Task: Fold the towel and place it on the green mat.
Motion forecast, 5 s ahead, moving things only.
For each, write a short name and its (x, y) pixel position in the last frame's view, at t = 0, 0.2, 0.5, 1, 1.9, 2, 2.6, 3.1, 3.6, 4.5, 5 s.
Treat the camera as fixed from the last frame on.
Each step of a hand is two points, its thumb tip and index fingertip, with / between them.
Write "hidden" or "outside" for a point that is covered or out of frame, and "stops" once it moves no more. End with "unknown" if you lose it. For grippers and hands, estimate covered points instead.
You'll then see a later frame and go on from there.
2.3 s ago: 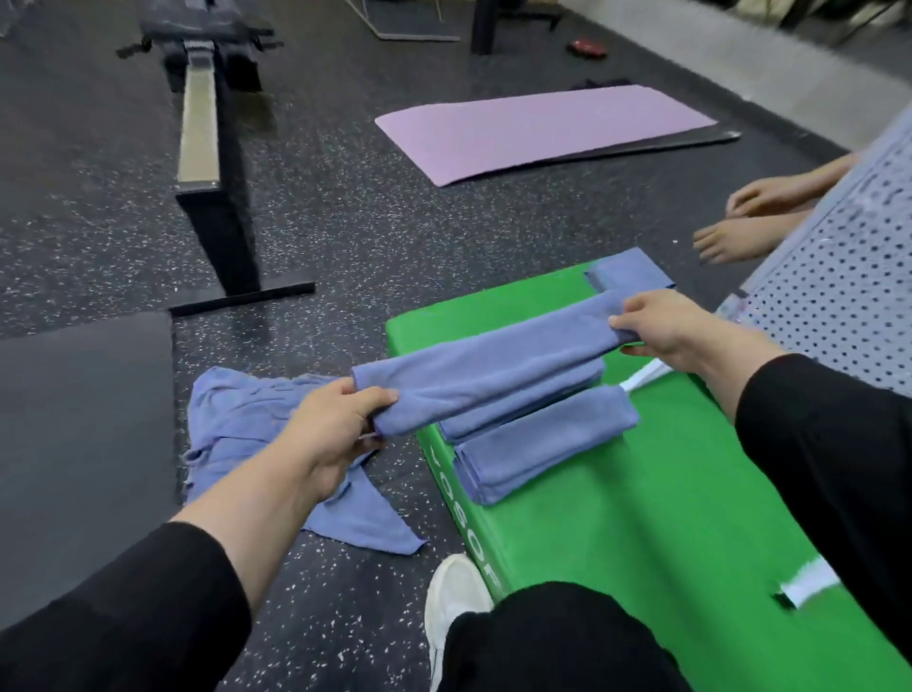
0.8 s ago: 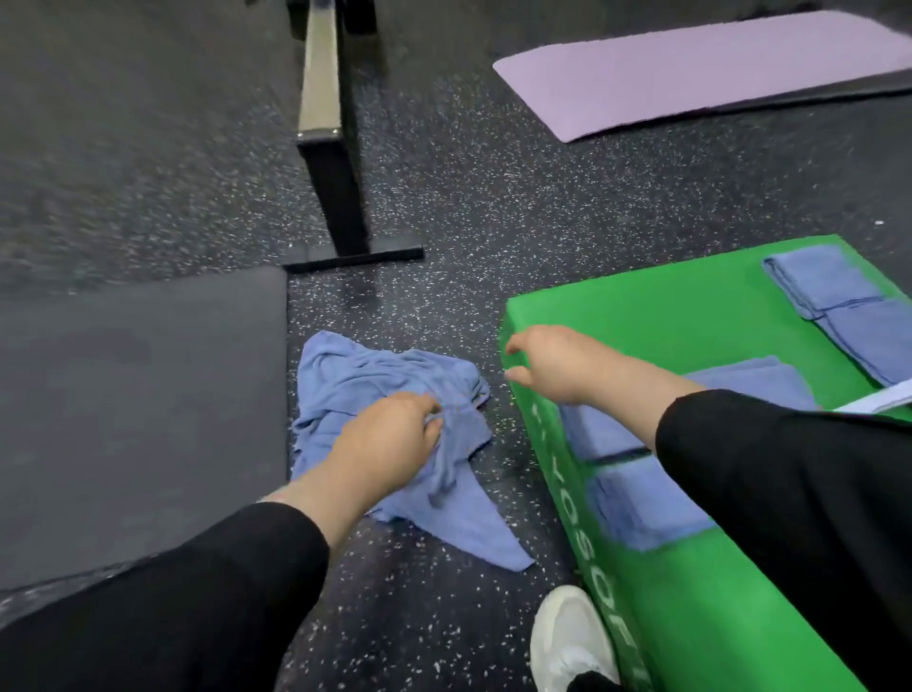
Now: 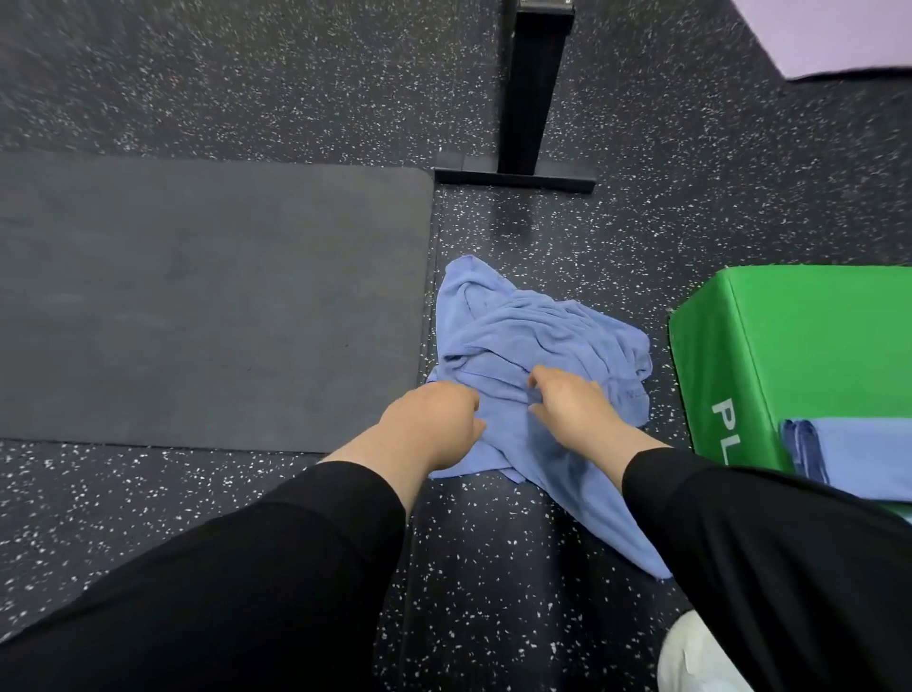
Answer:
blue towel with printed lettering: (539, 350) (539, 350) (544, 355) (552, 329) outside outside (640, 670) (605, 532) outside (647, 647) (714, 685)
left hand: (474, 413)/(463, 411) (472, 412)/(456, 411) (467, 419)/(455, 418) (452, 306)/(449, 296) (806, 355)/(712, 486) (754, 275)/(641, 426) (730, 183)/(575, 364) unknown
right hand: (543, 402)/(535, 389) (547, 405)/(542, 399) (531, 399)/(543, 391) (558, 221)/(581, 263) unknown

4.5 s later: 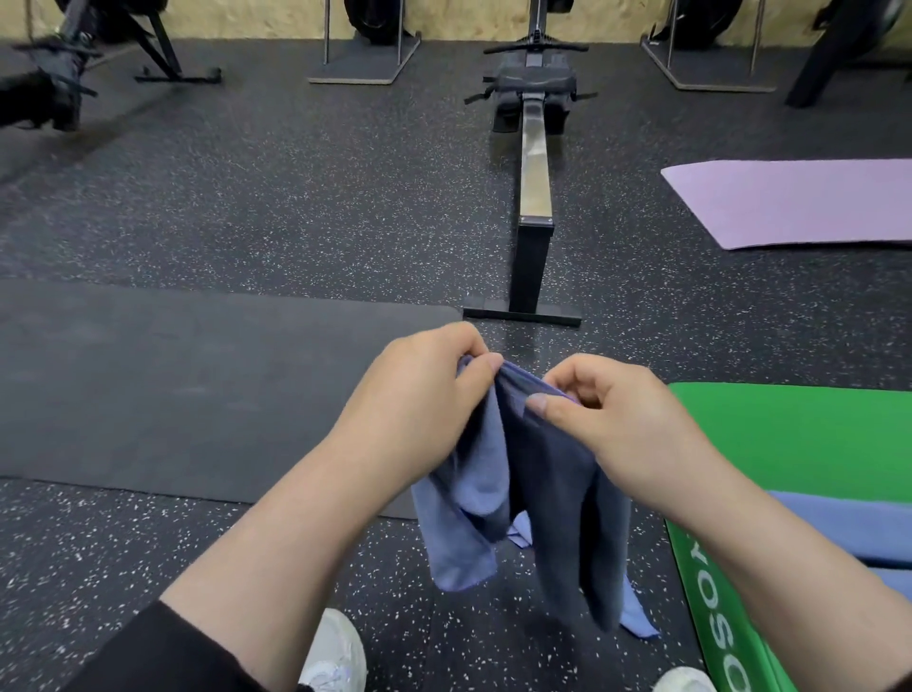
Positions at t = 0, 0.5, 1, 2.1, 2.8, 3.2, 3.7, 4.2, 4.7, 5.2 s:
blue towel with printed lettering: (527, 471) (541, 475) (542, 467) (500, 444) (532, 442) (551, 448) (556, 456) (537, 515) (550, 447) (521, 463)
left hand: (494, 352)/(477, 375) (541, 409)/(544, 382) (521, 393)/(527, 343) (481, 377)/(473, 358) (519, 364)/(524, 375) (567, 396)/(585, 397) (541, 411)/(557, 389) (527, 468)/(493, 462) (435, 433)/(417, 437) (393, 384)/(374, 393)
right hand: (527, 402)/(542, 407) (533, 403)/(519, 402) (530, 403)/(529, 397) (557, 377)/(579, 409) (555, 393)/(540, 422) (574, 366)/(543, 388) (584, 395)/(558, 408) (632, 372)/(603, 387) (677, 361)/(645, 367) (671, 389)/(648, 391)

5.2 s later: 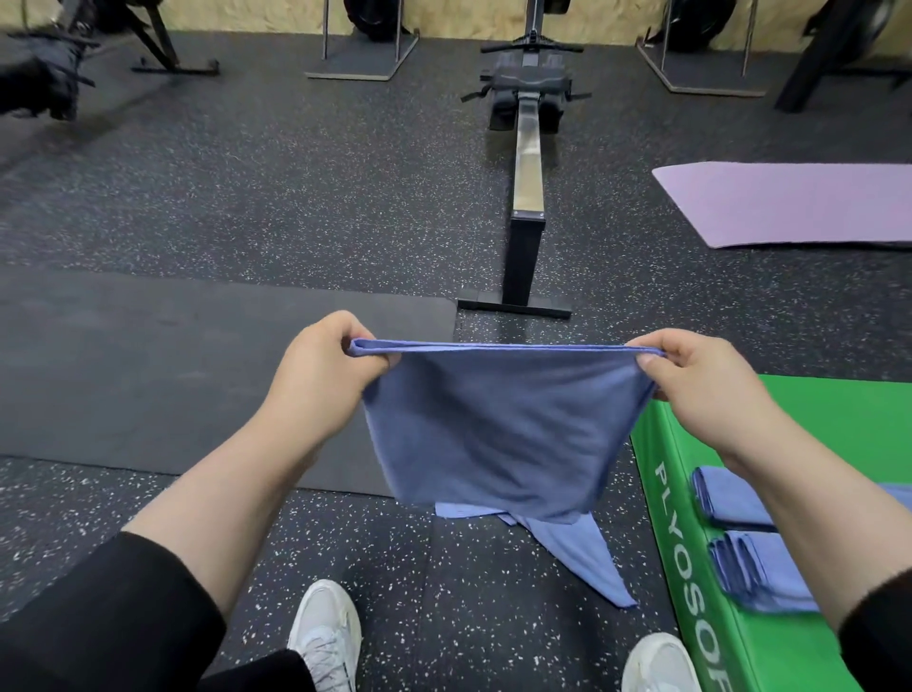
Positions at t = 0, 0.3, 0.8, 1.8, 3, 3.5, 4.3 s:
blue towel with printed lettering: (506, 425) (501, 376) (494, 411) (552, 401) (511, 414) (503, 397) (530, 417)
left hand: (391, 352)/(373, 360) (379, 304)/(387, 315) (528, 324)/(536, 331) (427, 394)/(419, 402) (441, 320)/(425, 344) (508, 344)/(520, 347) (517, 396)/(515, 334)
right hand: (643, 361)/(621, 363) (652, 350)/(630, 355) (528, 388)/(527, 316) (630, 297)/(624, 303) (596, 342)/(582, 359) (524, 364)/(518, 358) (565, 352)/(530, 355)

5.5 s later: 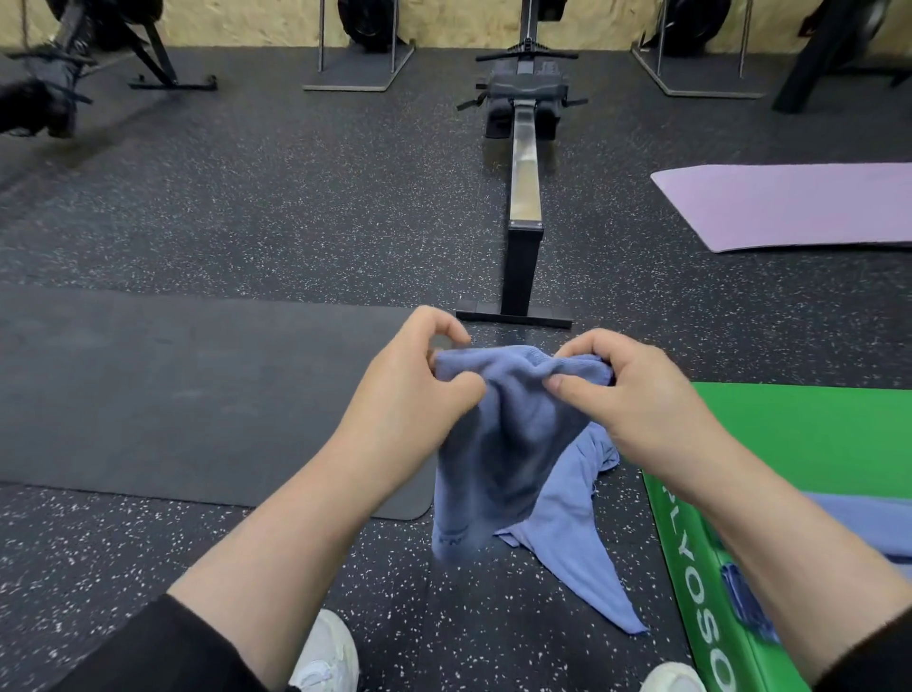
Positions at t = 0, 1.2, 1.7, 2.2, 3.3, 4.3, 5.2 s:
blue towel with printed lettering: (502, 435) (507, 390) (507, 437) (538, 457) (835, 502) outside (907, 582)
left hand: (474, 379)/(473, 347) (494, 388)/(505, 330) (520, 414)/(515, 401) (542, 508)/(526, 483) (690, 510)/(683, 514) (859, 633)/(848, 580) (500, 457)/(483, 462)
right hand: (546, 380)/(552, 373) (526, 386)/(532, 420) (541, 354)/(524, 346) (598, 331)/(584, 330) outside outside (603, 466)/(596, 448)

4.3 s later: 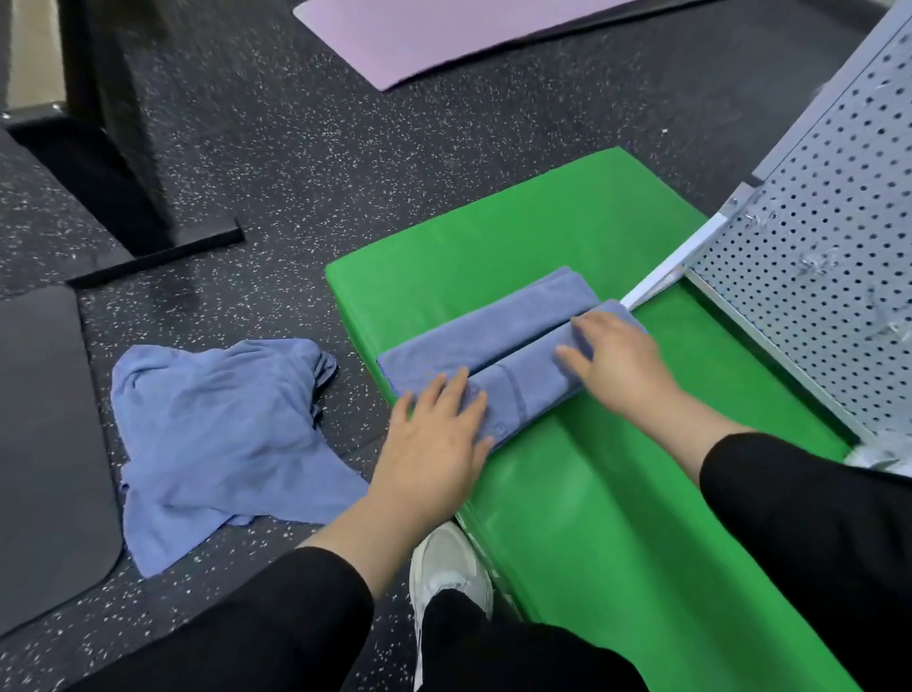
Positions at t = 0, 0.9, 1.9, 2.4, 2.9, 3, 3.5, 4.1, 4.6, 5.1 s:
blue towel with printed lettering: (530, 378) outside stops
blue towel: (235, 442) (235, 442) (243, 448) (41, 454) outside outside outside outside outside outside
left hand: (489, 436)/(480, 389) (13, 500)/(3, 518) (91, 517)/(91, 522) outside outside outside outside outside outside outside
right hand: (560, 350)/(578, 331) (174, 427)/(185, 400) (228, 429)/(238, 425) (1, 385)/outside outside outside outside outside outside outside

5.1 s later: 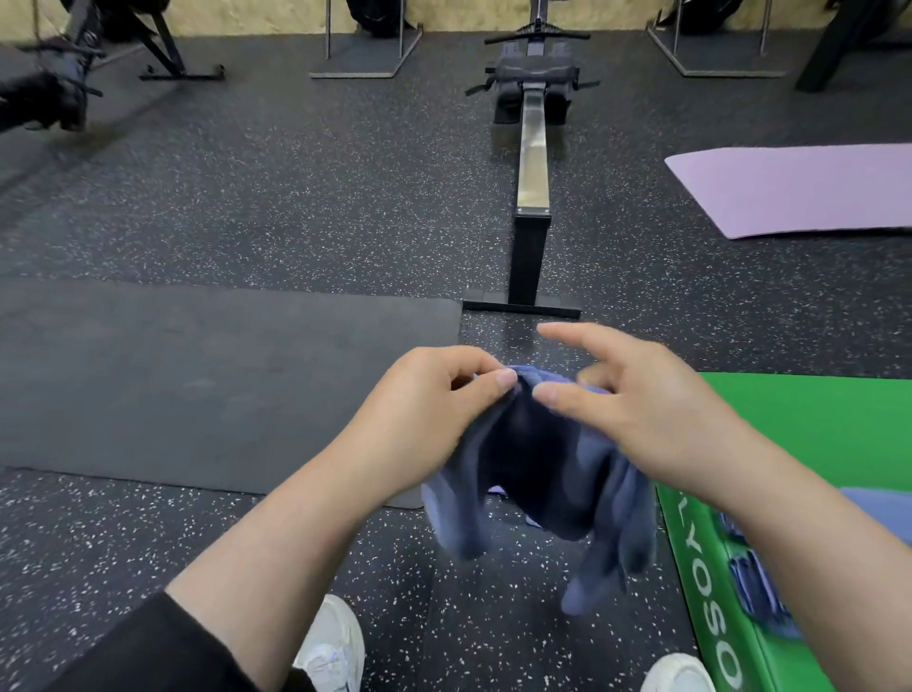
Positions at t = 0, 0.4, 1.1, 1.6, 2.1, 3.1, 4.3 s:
blue towel: (542, 464) (531, 469) (524, 462) (521, 482) (527, 455) (520, 457) (489, 483)
left hand: (505, 374)/(506, 400) (493, 395)/(484, 413) (478, 395)/(455, 421) (480, 397)/(444, 421) (518, 381)/(524, 381) (515, 386)/(508, 397) (465, 347)/(465, 382)
right hand: (536, 387)/(529, 342) (565, 357)/(573, 382) (546, 388)/(544, 368) (550, 374)/(558, 387) (541, 389)/(515, 342) (541, 369)/(514, 369) (546, 372)/(546, 412)

